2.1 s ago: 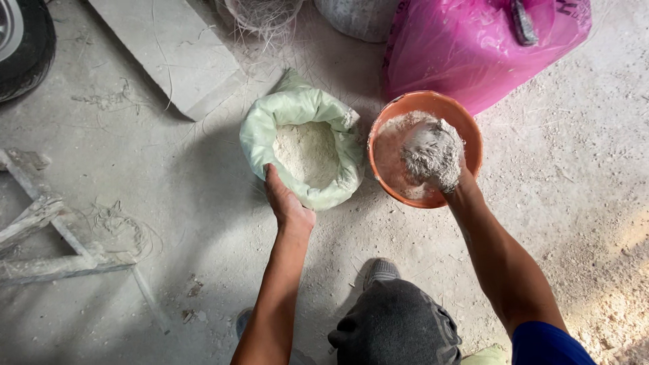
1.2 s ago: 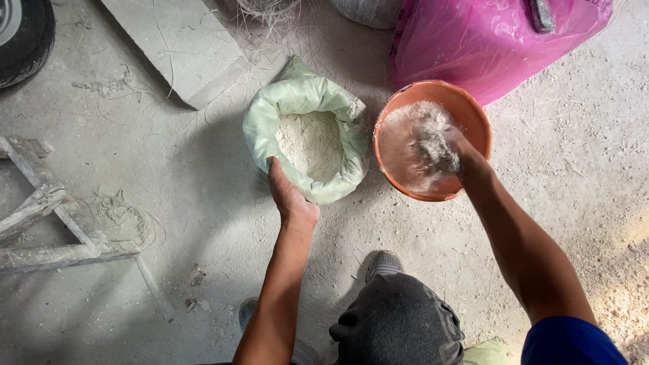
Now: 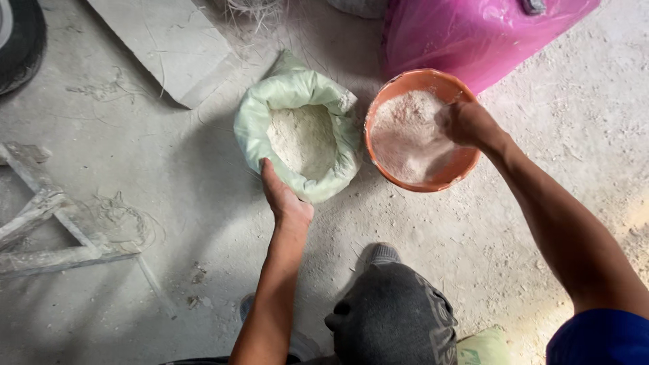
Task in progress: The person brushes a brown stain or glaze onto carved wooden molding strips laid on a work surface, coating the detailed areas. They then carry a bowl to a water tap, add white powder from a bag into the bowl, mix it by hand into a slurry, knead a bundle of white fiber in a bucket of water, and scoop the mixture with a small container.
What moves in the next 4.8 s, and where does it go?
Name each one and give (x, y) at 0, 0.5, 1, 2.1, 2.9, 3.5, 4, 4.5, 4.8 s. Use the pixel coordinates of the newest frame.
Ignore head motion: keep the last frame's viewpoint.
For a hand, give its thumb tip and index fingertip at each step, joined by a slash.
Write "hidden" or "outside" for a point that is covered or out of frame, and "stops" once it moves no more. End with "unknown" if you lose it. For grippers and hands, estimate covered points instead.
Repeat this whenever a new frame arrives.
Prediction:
left hand: (265, 164)/(274, 153) (281, 164)/(282, 160) (272, 173)/(277, 164) (226, 165)/(196, 157) (250, 141)/(240, 130) (236, 142)/(233, 133) (234, 141)/(233, 134) (242, 137)/(244, 132) (274, 131)/(283, 133)
right hand: (452, 116)/(463, 117) (407, 112)/(410, 123) (296, 183)/(300, 179) (416, 120)/(415, 122) (435, 113)/(430, 114) (414, 145)/(413, 153) (446, 121)/(440, 132) (450, 125)/(442, 132) (438, 133)/(433, 130)

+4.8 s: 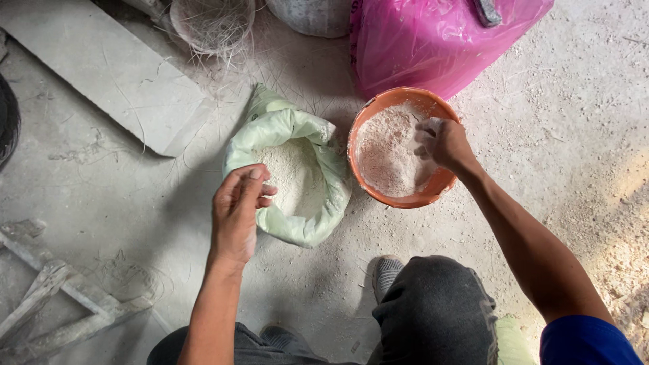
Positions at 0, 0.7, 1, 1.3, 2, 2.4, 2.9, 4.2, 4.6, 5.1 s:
left hand: (259, 172)/(268, 169) (402, 142)/(400, 138) (409, 106)/(408, 110) (427, 95)/(436, 106) (259, 71)/(280, 108) outside outside outside outside outside
right hand: (420, 133)/(415, 130) (417, 128)/(416, 134) (429, 79)/(413, 74) (446, 56)/(419, 79) outside/(640, 58) outside outside outside (303, 2)/outside outside

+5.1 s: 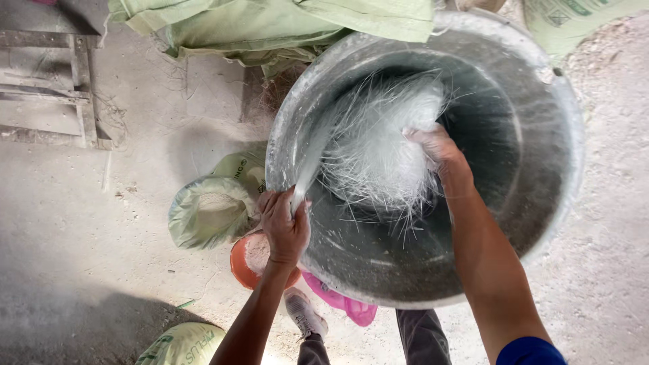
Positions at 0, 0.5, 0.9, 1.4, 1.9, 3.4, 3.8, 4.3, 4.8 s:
bundle of white fiber strands: (383, 145) (397, 158) (414, 161) (413, 182) (389, 169) (398, 179) (399, 182) (407, 179) (404, 186)
left hand: (304, 200)/(298, 189) (364, 190)/(326, 158) (376, 160)/(363, 165) (393, 170)/(384, 151) (345, 157)/(336, 137) (369, 170)/(345, 133) (378, 193)/(371, 150) (355, 167)/(323, 135) (385, 182)/(334, 145)
right hand: (401, 126)/(400, 118) (406, 154)/(404, 137) (424, 155)/(433, 140) (414, 168)/(415, 144) (428, 172)/(445, 145) (421, 167)/(436, 124) (412, 169)/(423, 118) (447, 163)/(440, 129) (415, 183)/(445, 127)

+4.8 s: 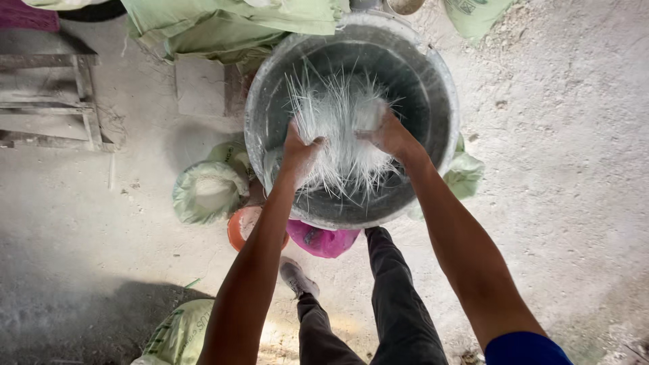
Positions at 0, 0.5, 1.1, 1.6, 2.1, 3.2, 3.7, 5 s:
bundle of white fiber strands: (340, 134) (327, 134) (331, 128) (333, 122) (324, 118) (337, 115) (335, 122) (334, 120)
left hand: (329, 135)/(292, 115) (322, 126)/(282, 106) (320, 119)/(271, 92) (325, 112)/(270, 86) (325, 110)/(287, 79) (330, 109)/(329, 90) (317, 134)/(287, 117) (300, 120)/(316, 133)
right hand: (345, 130)/(367, 91) (348, 113)/(366, 80) (349, 108)/(375, 72) (349, 109)/(353, 58) (319, 99)/(317, 85) (341, 89)/(330, 98) (336, 107)/(333, 107) (340, 104)/(361, 84)

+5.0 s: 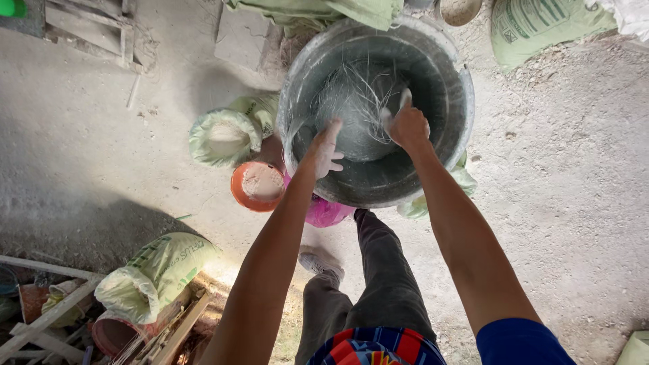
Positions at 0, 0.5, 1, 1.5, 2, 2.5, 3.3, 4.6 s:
orange plastic bowl: (258, 186) (258, 186) (258, 186) (251, 182) (269, 180) (249, 222) (37, 250) outside
left hand: (340, 110)/(347, 123) (313, 222)/(301, 202) (236, 309)/(223, 295) (217, 213)/(226, 213) (225, 190)/(241, 192) (193, 241)/(208, 245) outside outside
right hand: (378, 106)/(401, 93) (381, 139)/(381, 144) (314, 241)/(325, 233) (228, 179)/(238, 176) (250, 165)/(257, 161) (230, 204)/(241, 200) outside outside

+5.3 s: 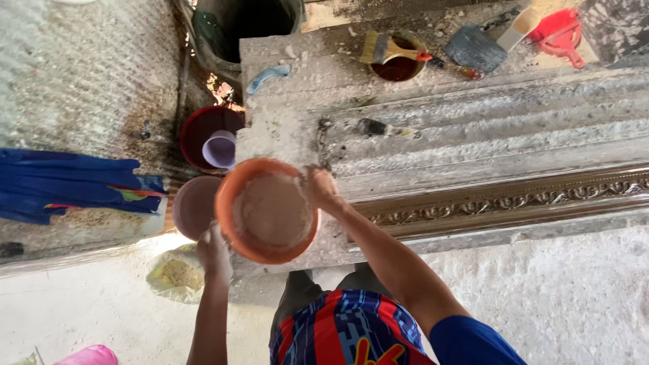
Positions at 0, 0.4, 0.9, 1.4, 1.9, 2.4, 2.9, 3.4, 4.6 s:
orange plastic bowl: (268, 211) (261, 211) (261, 204) (266, 202) (265, 202) (266, 199) (263, 199) stops
left hand: (214, 221)/(224, 228) (214, 226)/(212, 230) (219, 215)/(203, 214) (218, 220)/(205, 215) (219, 219)/(205, 215) (227, 212)/(204, 210) (242, 212)/(209, 203) (226, 213)/(199, 204) (262, 251)/(241, 230)
right hand: (295, 176)/(304, 169) (286, 170)/(286, 160) (288, 167)/(287, 154) (285, 164)/(300, 140) (285, 163)/(295, 142) (280, 164)/(288, 140) (279, 186)/(280, 159) (274, 191)/(275, 159) (294, 247)/(286, 222)

